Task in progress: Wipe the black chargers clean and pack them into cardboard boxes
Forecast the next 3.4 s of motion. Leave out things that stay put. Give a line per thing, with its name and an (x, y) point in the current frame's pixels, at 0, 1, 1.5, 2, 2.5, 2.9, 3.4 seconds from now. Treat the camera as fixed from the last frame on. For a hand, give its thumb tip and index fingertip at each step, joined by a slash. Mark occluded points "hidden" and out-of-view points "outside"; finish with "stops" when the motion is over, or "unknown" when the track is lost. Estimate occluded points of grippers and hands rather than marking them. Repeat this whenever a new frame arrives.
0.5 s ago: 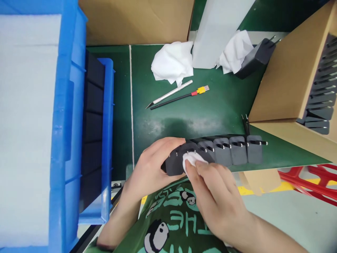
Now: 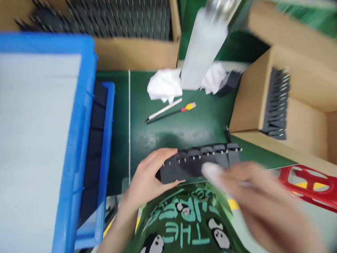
white wiping cloth: (195, 127) outside outside outside hidden (216, 168) (236, 170)

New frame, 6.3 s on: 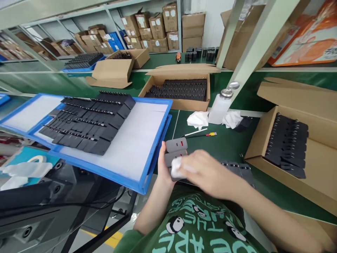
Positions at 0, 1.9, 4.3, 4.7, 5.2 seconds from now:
white wiping cloth: (177, 167) hidden (212, 141) stops
bunch of three black chargers: (176, 157) (216, 153) (209, 167) (209, 166) (211, 170)
left hand: (163, 141)/(180, 144) (210, 134)/(216, 141) (200, 141)/(215, 153) (199, 141)/(213, 152) (201, 141)/(222, 157)
right hand: (188, 162)/(183, 166) outside (245, 184)/(233, 163) (249, 186)/(235, 159) (274, 192)/(240, 155)

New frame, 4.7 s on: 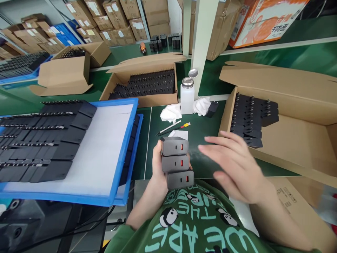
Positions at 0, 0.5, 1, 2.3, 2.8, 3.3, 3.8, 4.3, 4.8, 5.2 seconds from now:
white wiping cloth: (179, 134) (179, 134) (179, 134) (178, 142) (195, 143) (180, 157) (196, 154) (204, 154) (213, 154) (213, 154)
bunch of three black chargers: (177, 163) (178, 167) (178, 166) (147, 164) (150, 155) (156, 150) (153, 153) (206, 133) (306, 137) (274, 132)
left hand: (163, 140)/(181, 147) (165, 140)/(188, 151) (164, 144)/(179, 148) (135, 141)/(158, 149) (136, 135)/(158, 140) (141, 135)/(160, 138) (136, 135)/(158, 140) unknown
right hand: (206, 177)/(193, 152) (220, 180)/(192, 149) (231, 177)/(219, 144) (187, 145)/(175, 150) (202, 145)/(197, 151) (187, 166)/(179, 170) (200, 156)/(194, 153) (194, 151)/(184, 129) (289, 149)/(297, 125) (260, 139)/(263, 130)

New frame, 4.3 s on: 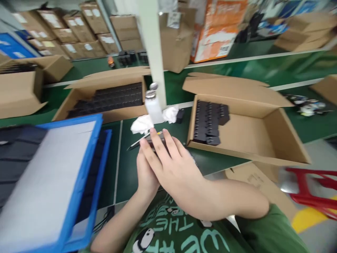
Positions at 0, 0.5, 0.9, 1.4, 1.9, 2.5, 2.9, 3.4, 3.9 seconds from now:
white wiping cloth: (178, 160) (186, 159) stops
bunch of three black chargers: (157, 143) (246, 132) (230, 129) hidden hidden hidden hidden (225, 136) (225, 136)
row of six black chargers: outside outside outside outside outside outside (27, 202) (14, 206) (154, 176)
right hand: (154, 162)/(139, 142) (240, 143)/(243, 122) (222, 137)/(224, 129) unknown

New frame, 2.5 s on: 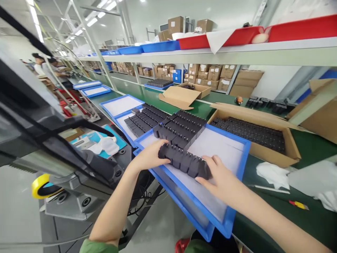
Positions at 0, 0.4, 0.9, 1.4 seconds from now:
row of six black chargers: (184, 161) (203, 166) (292, 198) outside
left hand: (169, 161)/(170, 144) (194, 175)/(191, 150) (294, 218)/(275, 175) outside/(287, 229)
right hand: (200, 174)/(200, 160) (211, 182)/(208, 152) (311, 228)/(304, 179) outside/(316, 248)

